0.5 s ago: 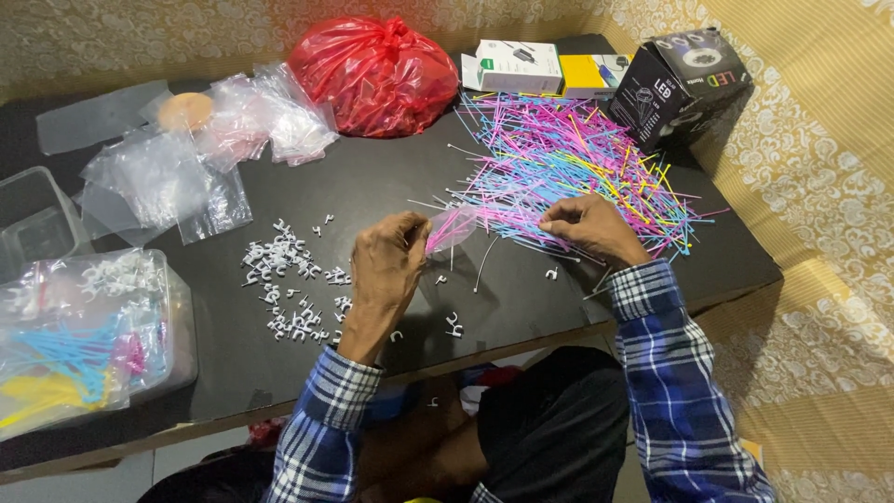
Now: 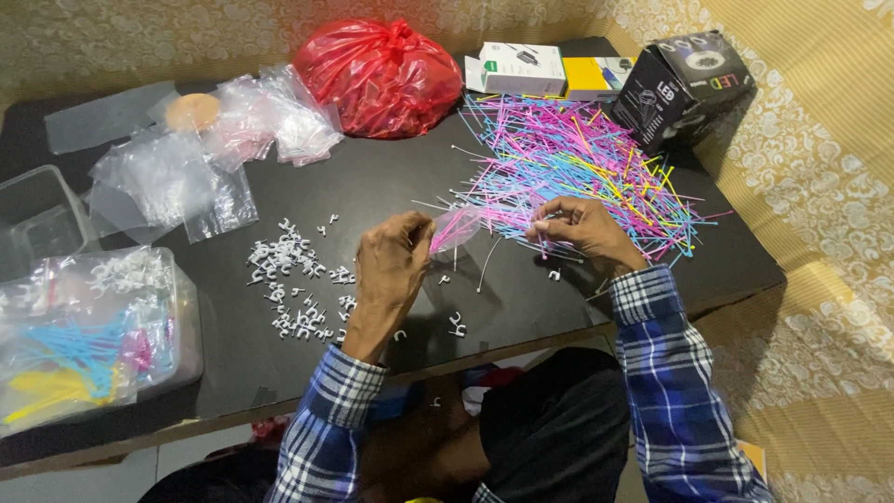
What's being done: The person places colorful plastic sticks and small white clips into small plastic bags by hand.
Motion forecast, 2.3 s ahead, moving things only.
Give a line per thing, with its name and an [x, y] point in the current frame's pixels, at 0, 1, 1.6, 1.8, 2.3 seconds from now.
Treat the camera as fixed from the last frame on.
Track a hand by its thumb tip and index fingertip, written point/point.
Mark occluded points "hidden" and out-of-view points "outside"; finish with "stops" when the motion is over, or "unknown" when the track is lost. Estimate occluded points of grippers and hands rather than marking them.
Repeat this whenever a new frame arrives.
pink plastic stick: [539, 235] [455, 216] hidden hidden hidden
right hand: [532, 230]/[529, 219] [451, 226]/[449, 209] [480, 204]/[468, 200] [536, 211]/[534, 202] [548, 228]/[553, 225]

